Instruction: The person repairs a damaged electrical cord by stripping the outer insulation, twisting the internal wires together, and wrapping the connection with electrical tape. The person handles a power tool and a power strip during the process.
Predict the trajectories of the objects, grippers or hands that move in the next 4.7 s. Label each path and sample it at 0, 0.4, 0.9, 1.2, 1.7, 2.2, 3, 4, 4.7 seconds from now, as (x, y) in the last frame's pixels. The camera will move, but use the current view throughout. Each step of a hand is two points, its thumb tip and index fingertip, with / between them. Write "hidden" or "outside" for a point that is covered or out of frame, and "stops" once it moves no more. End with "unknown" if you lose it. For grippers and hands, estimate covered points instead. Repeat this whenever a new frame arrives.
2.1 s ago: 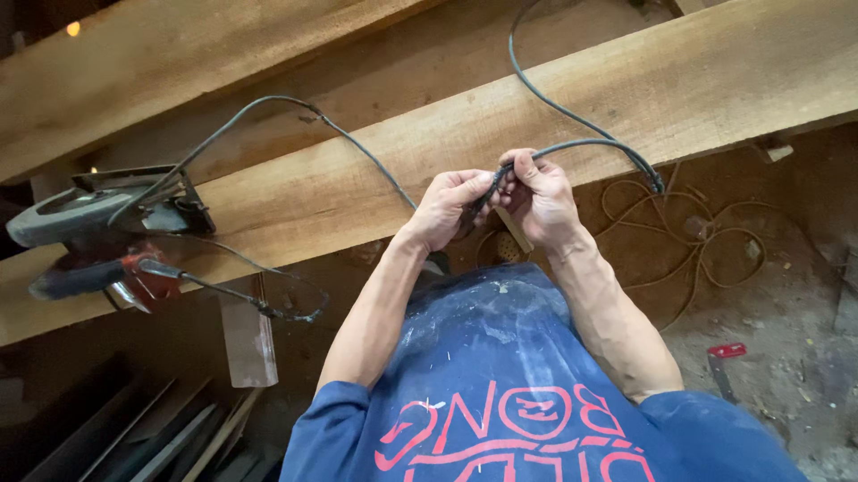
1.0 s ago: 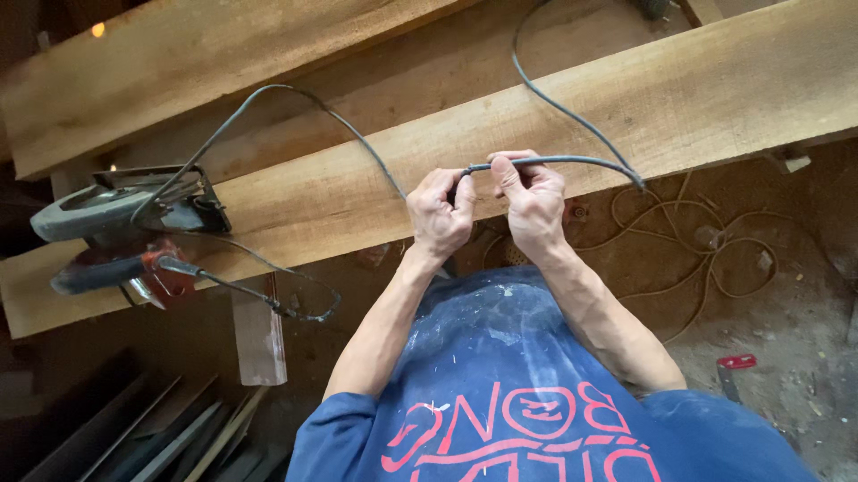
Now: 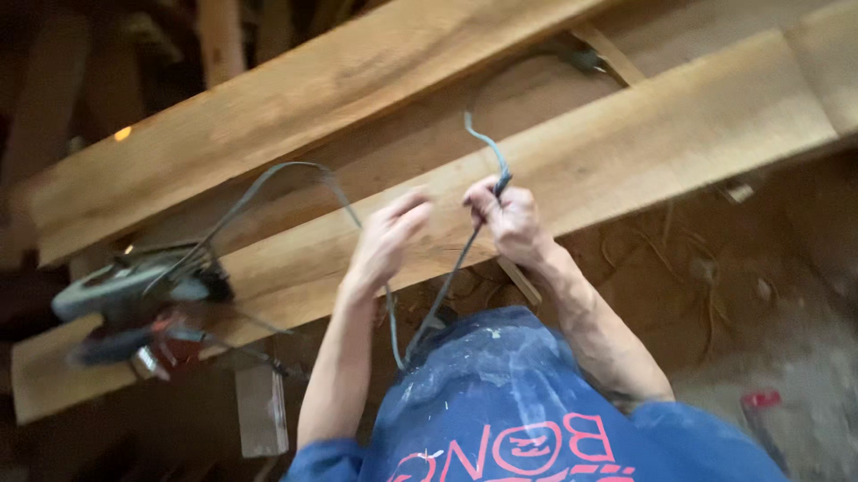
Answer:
grey power cord with taped splices: (476, 230) (442, 221) (465, 221) (442, 211) (447, 207) (463, 206) (453, 206) (497, 226) (427, 183)
left hand: (421, 212)/(429, 202) (458, 182)/(461, 165) (451, 206)/(453, 174) (438, 200)/(441, 186) (447, 219)/(447, 203) (449, 220)/(462, 210) (442, 217)/(445, 211) (493, 187)/(501, 196) (416, 139)/(435, 143)
right hand: (480, 191)/(472, 205) (459, 206)/(448, 220) (466, 192)/(458, 205) (452, 204)/(444, 213) (455, 205)/(456, 210) (482, 185)/(487, 199) (476, 202)/(474, 207) (511, 221)/(512, 231) (531, 220)/(532, 230)

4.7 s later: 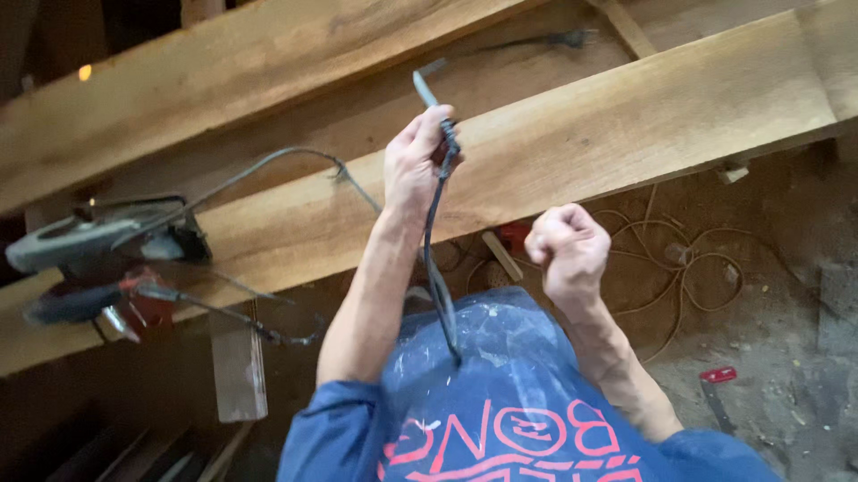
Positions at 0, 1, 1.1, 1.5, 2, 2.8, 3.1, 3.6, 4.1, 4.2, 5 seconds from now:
grey power cord with taped splices: (446, 161) (509, 200) (501, 200) (492, 201) (494, 193) (496, 193) (483, 176) (492, 129) (512, 181) (516, 179) (496, 175)
left hand: (441, 113)/(460, 119) (492, 187)/(495, 175) (488, 183)/(491, 178) (486, 181)/(489, 174) (481, 184)/(485, 165) (491, 168)/(501, 165) (485, 179)/(491, 168) (486, 134)/(492, 130) (500, 197)/(502, 190) (504, 194)/(503, 190) (478, 183)/(475, 188)
right hand: (550, 209)/(549, 220) (522, 187)/(514, 217) (514, 189)/(508, 220) (504, 207)/(494, 215) (513, 201)/(497, 217) (491, 202)/(496, 193) (506, 162)/(483, 154) (535, 142)/(540, 137) (549, 146)/(551, 134) (553, 152)/(555, 142) (550, 161)/(548, 156)

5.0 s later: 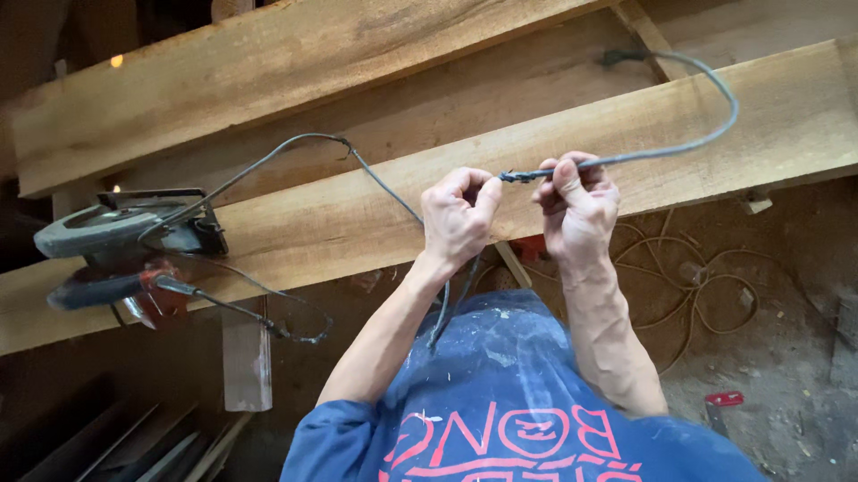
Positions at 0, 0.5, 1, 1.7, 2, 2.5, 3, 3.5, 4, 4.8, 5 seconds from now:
grey power cord with taped splices: (512, 175) (530, 215) (509, 209) (500, 201) (505, 215) (488, 205) (456, 229) (409, 239) (421, 248) (426, 234) (426, 235)
left hand: (494, 183)/(491, 188) (521, 233)/(526, 221) (504, 221)/(500, 210) (483, 211)/(491, 210) (491, 229)/(494, 221) (476, 228)/(474, 218) (439, 242)/(447, 243) (401, 256)/(401, 254) (413, 262)/(414, 251) (420, 253)/(417, 247) (421, 248)/(424, 245)
right hand: (568, 163)/(566, 158) (554, 153)/(537, 162) (524, 178)/(523, 175) (517, 203)/(506, 195) (512, 219)/(503, 208) (487, 222)/(486, 218) (467, 221)/(464, 233) (418, 241)/(420, 245) (429, 245)/(427, 244) stops

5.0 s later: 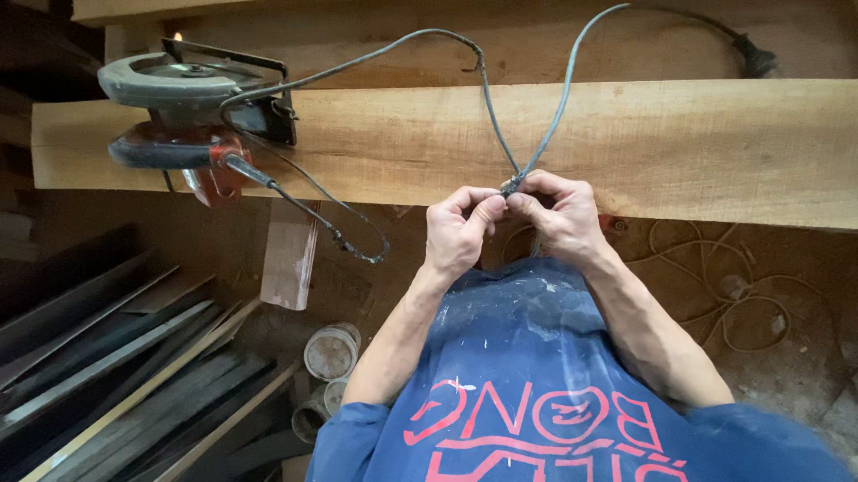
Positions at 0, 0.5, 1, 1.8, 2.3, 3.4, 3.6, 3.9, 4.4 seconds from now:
grey power cord with taped splices: (509, 189) (504, 188) (527, 168) (557, 186) (528, 178) (524, 199) (529, 203) (537, 194) (540, 200)
left hand: (500, 202)/(502, 199) (488, 173)/(480, 163) (512, 172)/(513, 168) (535, 195)/(547, 197) (513, 171)/(521, 166) (507, 195)/(509, 196) (510, 204)/(515, 200) (525, 206)/(529, 195) (532, 214)/(528, 215)
right hand: (512, 198)/(510, 198) (513, 189)/(517, 198) (531, 170)/(528, 176) (587, 144)/(572, 150) (561, 172)/(551, 165) (546, 197)/(551, 185) (555, 194)/(560, 180) (543, 200)/(554, 192) (558, 201)/(564, 194)

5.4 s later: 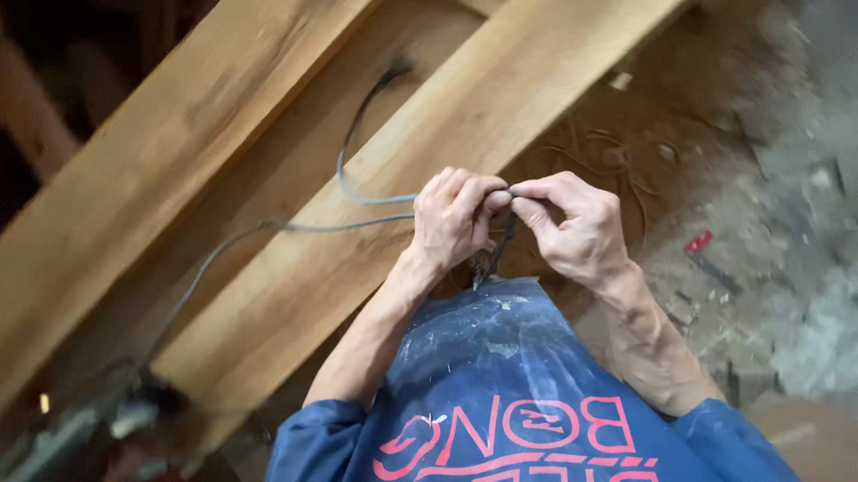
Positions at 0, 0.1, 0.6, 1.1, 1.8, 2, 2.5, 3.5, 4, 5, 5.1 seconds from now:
grey power cord with taped splices: (511, 214) (525, 209) (543, 187) (540, 164) (519, 162) (515, 166) (502, 172) (368, 206) (306, 264) (326, 266) (333, 264)
left hand: (506, 194)/(499, 186) (518, 188)/(514, 185) (528, 169)/(533, 196) (517, 149)/(532, 154) (519, 169)/(519, 163) (515, 174)/(511, 161) (467, 161)/(482, 145) (370, 213)/(366, 201) (321, 265)/(306, 251) (330, 280)/(311, 263) (333, 283)/(324, 265)
right hand: (519, 201)/(523, 192) (533, 193)/(542, 188) (560, 184)/(554, 190) (560, 186)/(569, 176) (542, 165)/(548, 156) (528, 167)/(538, 163) (528, 186)/(530, 199) (381, 200)/(376, 197) (333, 239)/(325, 248) (334, 262)/(343, 261) (340, 263)/(349, 262)

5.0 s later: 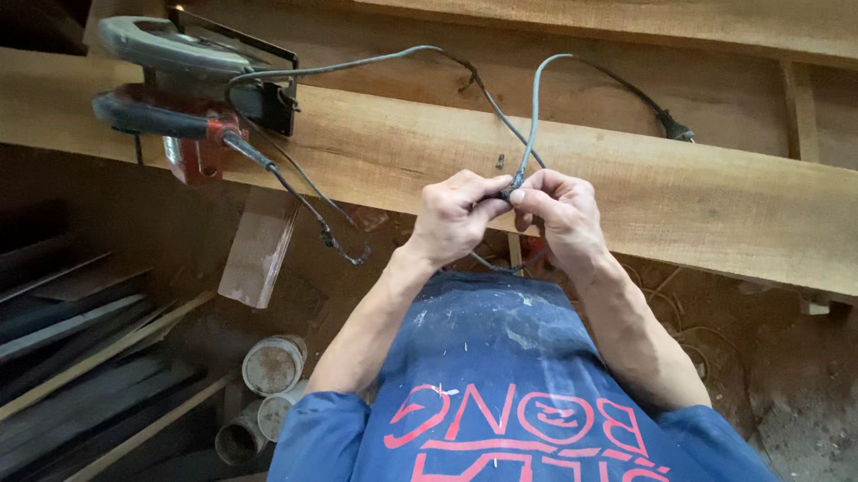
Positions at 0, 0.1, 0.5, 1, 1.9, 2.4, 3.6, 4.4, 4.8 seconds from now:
grey power cord with taped splices: (509, 191) (515, 196) (515, 213) (491, 223) (504, 193) (512, 192) (608, 223) (598, 195) (571, 176)
left hand: (502, 204)/(508, 179) (503, 209)/(510, 189) (501, 218)/(513, 209) (486, 223)/(501, 212) (504, 201)/(501, 189) (499, 194)/(501, 182) (614, 209)/(616, 215) (600, 167)/(595, 169) (567, 154)/(574, 155)
right hand: (517, 194)/(520, 200) (521, 201)/(525, 206) (530, 216)/(541, 211) (683, 129)/(669, 143) (505, 213)/(504, 201) (507, 207)/(515, 191) (617, 230)/(623, 235) (596, 211)/(601, 219) (629, 210)/(618, 222)

